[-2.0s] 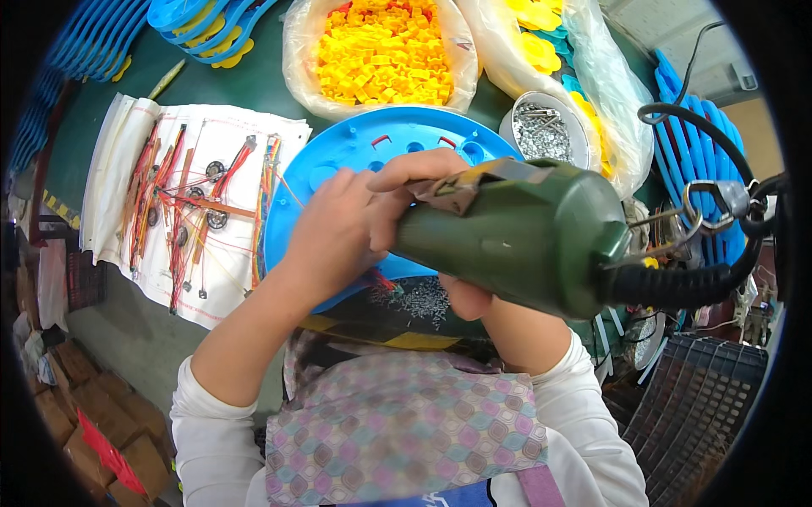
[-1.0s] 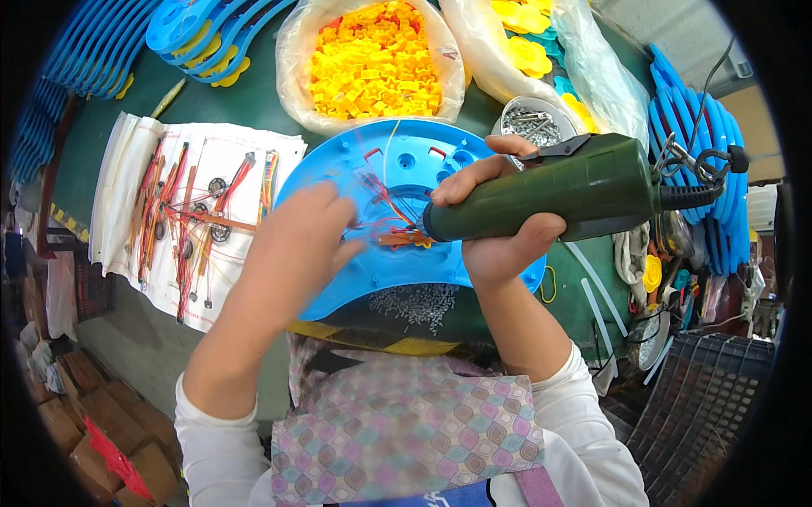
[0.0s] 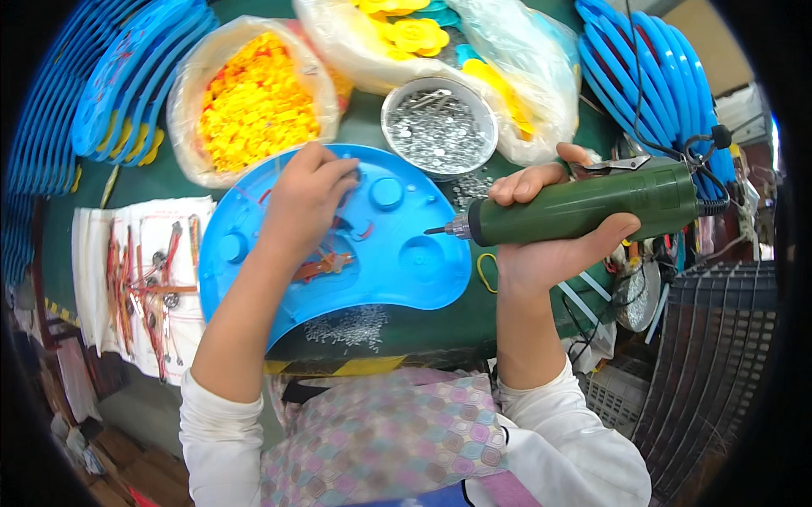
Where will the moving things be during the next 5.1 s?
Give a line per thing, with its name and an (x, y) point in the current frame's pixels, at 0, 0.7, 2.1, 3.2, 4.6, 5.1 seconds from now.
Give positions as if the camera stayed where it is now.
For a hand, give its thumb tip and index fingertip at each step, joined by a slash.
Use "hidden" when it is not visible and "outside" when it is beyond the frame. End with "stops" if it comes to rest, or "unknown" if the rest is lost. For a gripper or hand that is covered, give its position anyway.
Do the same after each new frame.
green electric screwdriver: (581, 207) (585, 212) (564, 274) (552, 251) (239, 323) (207, 290)
blue plastic toy tray with wiring: (332, 234) (332, 234) (332, 234) (332, 234) (302, 231) (308, 246)
circuit board with wires and small speaker: (325, 264) (324, 264) (302, 269) (302, 269) hidden hidden
left hand: (349, 186)/(350, 169) (337, 189)/(341, 168) (402, 273)/(406, 262) (395, 272)/(405, 249) (259, 333)/(243, 325) (256, 330)/(248, 325)
right hand: (645, 233)/(556, 137) (602, 232)/(550, 159) (596, 352)/(524, 195) (601, 316)/(487, 167) (234, 389)/(214, 258) (187, 371)/(187, 264)

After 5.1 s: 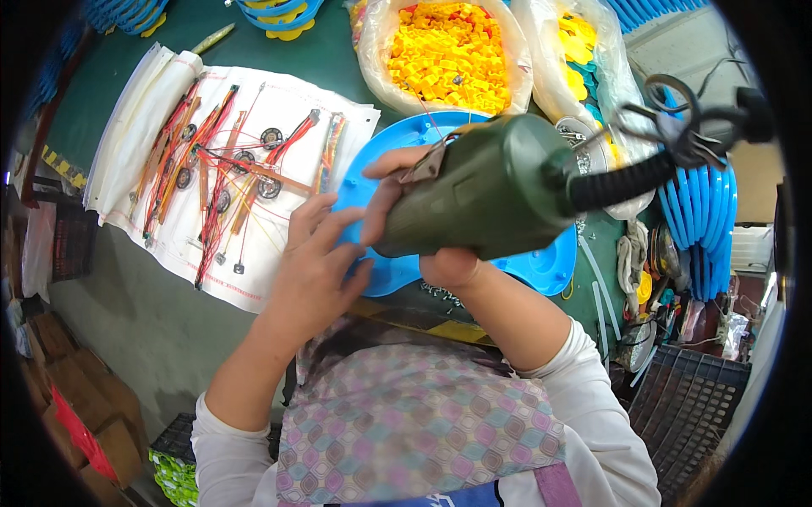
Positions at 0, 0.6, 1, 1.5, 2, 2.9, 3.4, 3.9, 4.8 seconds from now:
green electric screwdriver: (476, 193) (657, 254) (653, 251) (660, 247) (649, 232) (651, 198) (672, 222) (670, 212) (648, 203)
blue plastic toy tray with wiring: (438, 203) (460, 229) stops
left hand: (360, 263)/(358, 254) (512, 188)/(515, 179) (502, 193)/(505, 183) (501, 201)/(512, 180) (505, 208)/(517, 191) (547, 176)/(551, 171) (558, 180)/(562, 172) (527, 190)/(536, 181) (499, 198)/(501, 187)
right hand: (457, 272)/(369, 156) (688, 302)/(660, 197) (679, 289)/(651, 203) (677, 266)/(650, 204) (662, 256)/(634, 186) (665, 212)/(632, 158) (689, 265)/(672, 177) (686, 262)/(649, 152) (671, 230)/(613, 149)

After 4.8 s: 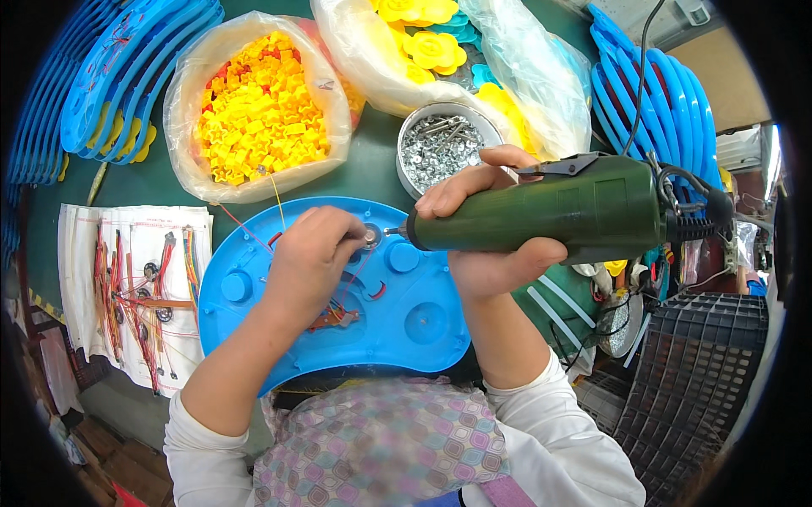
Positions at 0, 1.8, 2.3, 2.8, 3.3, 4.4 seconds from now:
green electric screwdriver: (539, 213) (510, 215) (514, 220) (517, 236) (508, 220) (586, 186)
left hand: (361, 245)/(355, 234) (347, 250)/(342, 242) (352, 251)/(346, 241) (356, 251)/(351, 242) (348, 254)/(345, 243) (261, 241)/(278, 231)
right hand: (577, 261)/(476, 137) (559, 285)/(442, 138) (555, 305)/(444, 139) (556, 322)/(455, 159) (567, 307)/(439, 138) (381, 259)/(390, 236)

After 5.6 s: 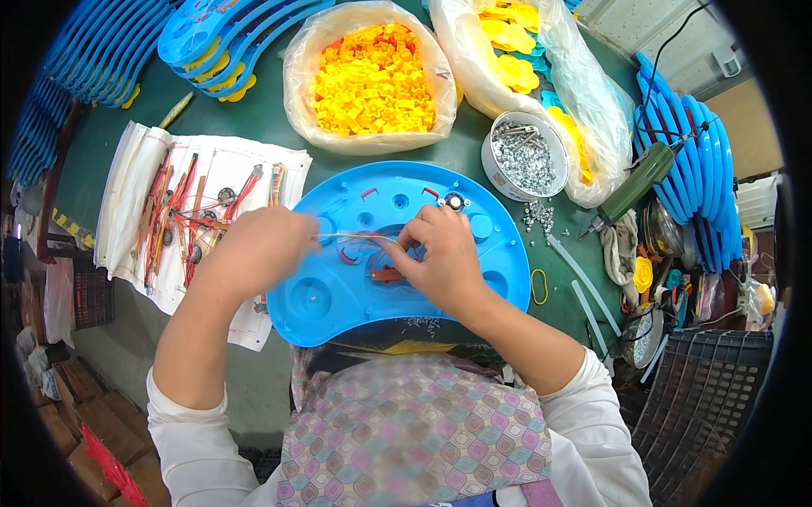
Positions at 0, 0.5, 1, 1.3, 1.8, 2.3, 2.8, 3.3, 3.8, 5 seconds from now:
blue plastic toy tray with wiring: (397, 247) (397, 247) (397, 247) (397, 247) (397, 247) (397, 247) (397, 247) (397, 247) (401, 251) outside
circuit board with wires and small speaker: (391, 271) (392, 271) (403, 271) (400, 271) (405, 272) (405, 274) (407, 275) (404, 276) (398, 276) outside
left hand: (315, 247)/(300, 246) (390, 254)/(382, 251) (375, 228)/(374, 215) (367, 228)/(371, 217) (367, 242)/(354, 219) (373, 242)/(364, 230) (387, 236)/(385, 205) (391, 229)/(397, 210) (282, 254)/(275, 218) (150, 43)/(139, 35)
right hand: (384, 255)/(403, 252) (384, 274)/(393, 258) (398, 228)/(385, 211) (388, 233)/(379, 216) (381, 222)/(377, 216) (408, 206)/(413, 197) (407, 202)/(409, 202) (438, 222)/(438, 216) (429, 242)/(441, 233) (512, 81)/(517, 79)

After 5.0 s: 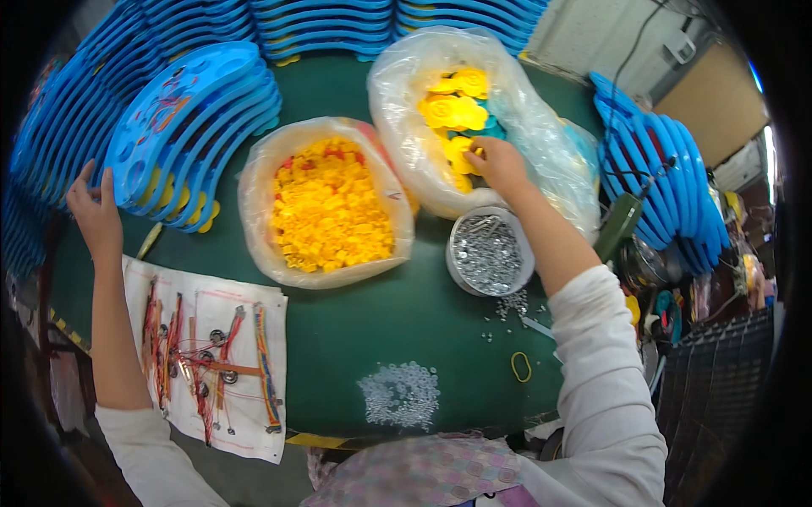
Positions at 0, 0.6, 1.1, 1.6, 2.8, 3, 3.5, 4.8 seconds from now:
blue plastic toy tray: hidden hidden hidden hidden (407, 298) (411, 336) (371, 344) (405, 348)
yellow plastic flower: (462, 155) (347, 330) (313, 401) (310, 392) hidden hidden hidden hidden
teal plastic flower: hidden (498, 129) (486, 120) (456, 378) (456, 378) (456, 378) hidden hidden
left hand: (108, 173)/(96, 162) (332, 342)/(352, 319) (328, 410)/(313, 377) (324, 402)/(306, 370) (302, 394)/(289, 347) (268, 407)/(262, 361) (259, 388)/(235, 354) (295, 384)/(268, 350)
right hand: (467, 154)/(473, 150) (446, 176)/(444, 169) (487, 141)/(486, 137) (495, 334)/(504, 314) (573, 334)/(613, 289) (525, 358)/(522, 311) (483, 338)/(480, 319) (487, 364)/(497, 332)

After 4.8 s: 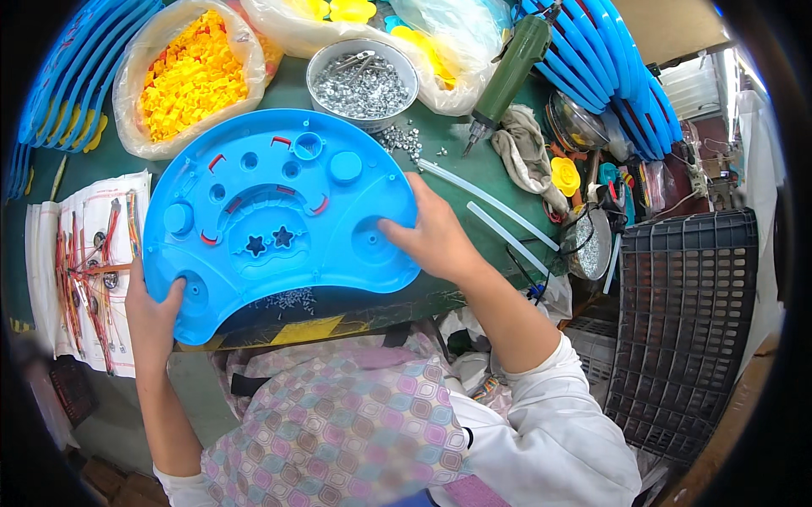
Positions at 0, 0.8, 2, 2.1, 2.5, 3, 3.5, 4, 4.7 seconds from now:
blue plastic toy tray: (277, 213) (254, 216) (231, 202) stops
small red star button: hidden hidden hidden hidden hidden (244, 231) (256, 247) (238, 222) (246, 224)
small yellow star button: hidden hidden hidden hidden (205, 115) (278, 232) (279, 238) (267, 215) (266, 214)
left hand: (176, 281)/(150, 249) (197, 279)/(162, 258) (169, 64)/(176, 53) (173, 67)/(179, 57) (171, 69)/(174, 62) (240, 237)/(232, 224) (263, 272)/(254, 238) (242, 261)/(231, 237) (266, 292)/(257, 292)
right hand: (380, 224)/(389, 184) (386, 216)/(392, 174) (211, 115)/(210, 100) (212, 114)/(212, 98) (205, 130)/(208, 110) (283, 239)/(275, 220) (294, 261)/(282, 235) (290, 279)/(293, 271) (285, 223)/(281, 211)

